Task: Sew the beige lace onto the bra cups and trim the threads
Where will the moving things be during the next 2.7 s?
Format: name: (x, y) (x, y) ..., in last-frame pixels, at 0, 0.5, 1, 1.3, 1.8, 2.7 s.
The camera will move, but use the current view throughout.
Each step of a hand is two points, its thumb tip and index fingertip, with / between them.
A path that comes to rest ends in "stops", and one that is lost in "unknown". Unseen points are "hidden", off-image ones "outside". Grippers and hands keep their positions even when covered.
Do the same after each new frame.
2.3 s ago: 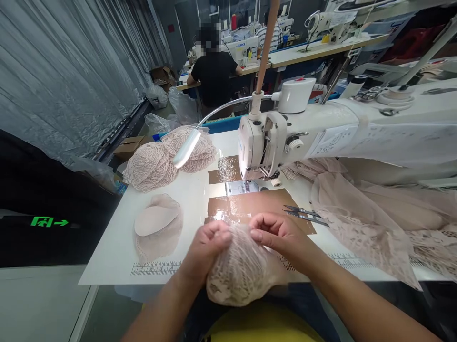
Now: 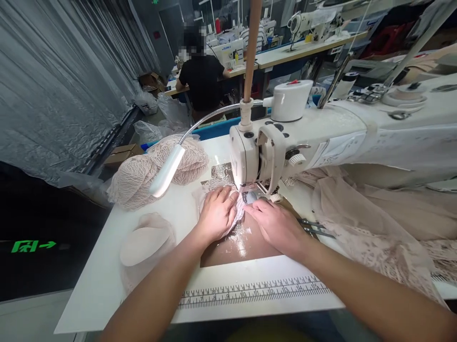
beige lace bra cup: (220, 209) (221, 208) (235, 253) (239, 255) (240, 252) (233, 244)
left hand: (234, 207)/(239, 194) (224, 212)/(233, 200) (228, 261)/(246, 264) (244, 250)/(249, 233) (244, 232)/(249, 212) (238, 225)/(248, 205)

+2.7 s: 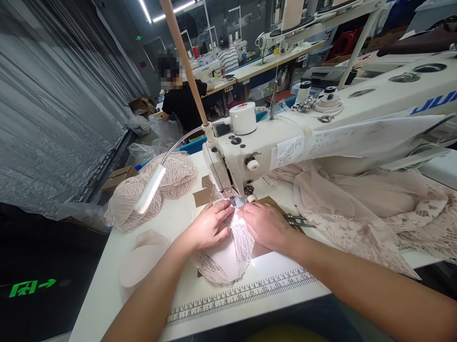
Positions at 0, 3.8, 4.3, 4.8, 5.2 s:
beige lace bra cup: (227, 249) hidden hidden (228, 228) (217, 234)

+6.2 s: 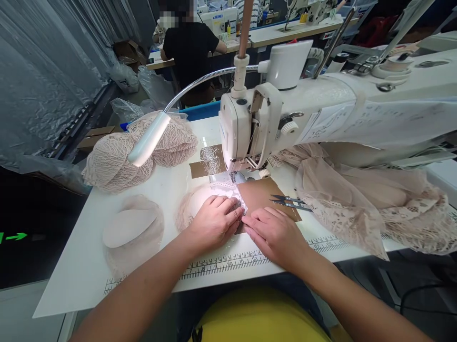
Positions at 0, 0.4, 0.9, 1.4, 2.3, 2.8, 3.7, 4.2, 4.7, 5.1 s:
beige lace bra cup: (211, 205) (209, 206) (209, 207) (210, 207) (210, 203) (208, 194) (202, 179) (201, 176) (207, 206) (208, 207)
left hand: (240, 220)/(245, 211) (239, 219)/(244, 212) (229, 213)/(241, 200) (227, 211)/(239, 199) (221, 203)/(235, 189) (218, 195)/(235, 183) (221, 189)/(234, 181) (219, 185)/(229, 177) (227, 191)/(231, 187) (231, 191)/(234, 186)
right hand: (250, 226)/(244, 221) (260, 215)/(246, 211) (256, 211)/(247, 213) (259, 214)/(249, 215) (254, 209)/(248, 212) (250, 202)/(244, 204) (246, 191)/(236, 188) (246, 190)/(234, 187) (244, 190)/(234, 188) (245, 191)/(236, 191)

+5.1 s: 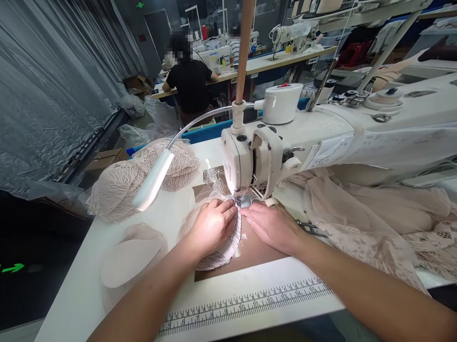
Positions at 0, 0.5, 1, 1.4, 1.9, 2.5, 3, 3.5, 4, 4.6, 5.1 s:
beige lace bra cup: (213, 236) (220, 243) (219, 240) (217, 234) (217, 229) (219, 225) (218, 220) (215, 212) stops
left hand: (236, 218)/(239, 211) (237, 222)/(240, 215) (232, 225)/(241, 213) (231, 223)/(240, 210) (236, 224)/(241, 213) (237, 221)/(241, 211) (234, 219)/(241, 210) (233, 216)/(238, 206) (236, 228)/(240, 217) stops
right hand: (251, 216)/(242, 216) (251, 218)/(242, 217) (251, 219)/(241, 218) (251, 217)/(242, 216) (247, 225)/(244, 227) (249, 217)/(243, 215) (249, 216)/(245, 220) (250, 216)/(240, 214) (251, 217)/(241, 214) (250, 218)/(241, 216) (251, 220)/(242, 220)

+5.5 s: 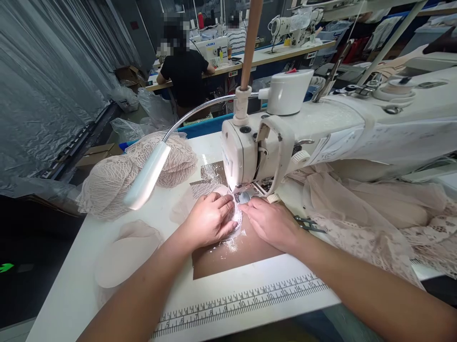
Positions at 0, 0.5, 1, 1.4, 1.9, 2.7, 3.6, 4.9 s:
beige lace bra cup: (210, 207) (210, 208) (208, 206) (207, 205) (206, 204) (204, 203) (181, 195) (184, 203)
beige lace bra cup with oval pad: (128, 259) (128, 259) (128, 259) (128, 259) (128, 259) (128, 259) (128, 259) (234, 262)
left hand: (237, 223)/(236, 205) (238, 226)/(234, 225) (239, 231)/(239, 224) (238, 230)/(240, 216) (237, 226)/(238, 207) (236, 223)/(241, 216) (211, 197)/(216, 187) (237, 237)/(236, 230)
right hand: (253, 212)/(241, 209) (248, 219)/(240, 212) (244, 219)/(244, 226) (247, 223)/(242, 224) (250, 221)/(241, 221) (252, 216)/(240, 214) (252, 214)/(237, 211) (247, 231)/(255, 239)

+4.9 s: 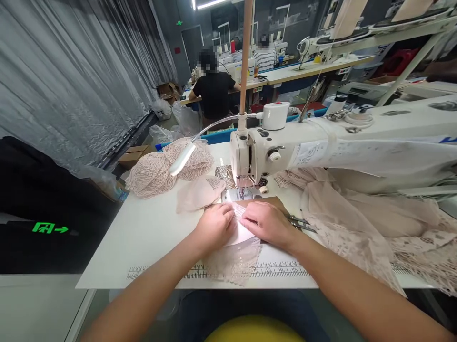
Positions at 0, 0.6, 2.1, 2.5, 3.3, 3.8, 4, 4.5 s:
beige lace bra cup with oval pad: (232, 242) (234, 237) (224, 226) stops
left hand: (236, 220)/(237, 217) (242, 219)/(242, 202) (238, 204)/(238, 208) (237, 203)/(239, 205) (237, 204)/(237, 209) (238, 205)/(240, 204) stops
right hand: (245, 217)/(251, 226) (249, 209)/(246, 208) (247, 203)/(243, 205) (248, 201)/(246, 208) (249, 204)/(252, 215) (249, 202)/(249, 211) stops

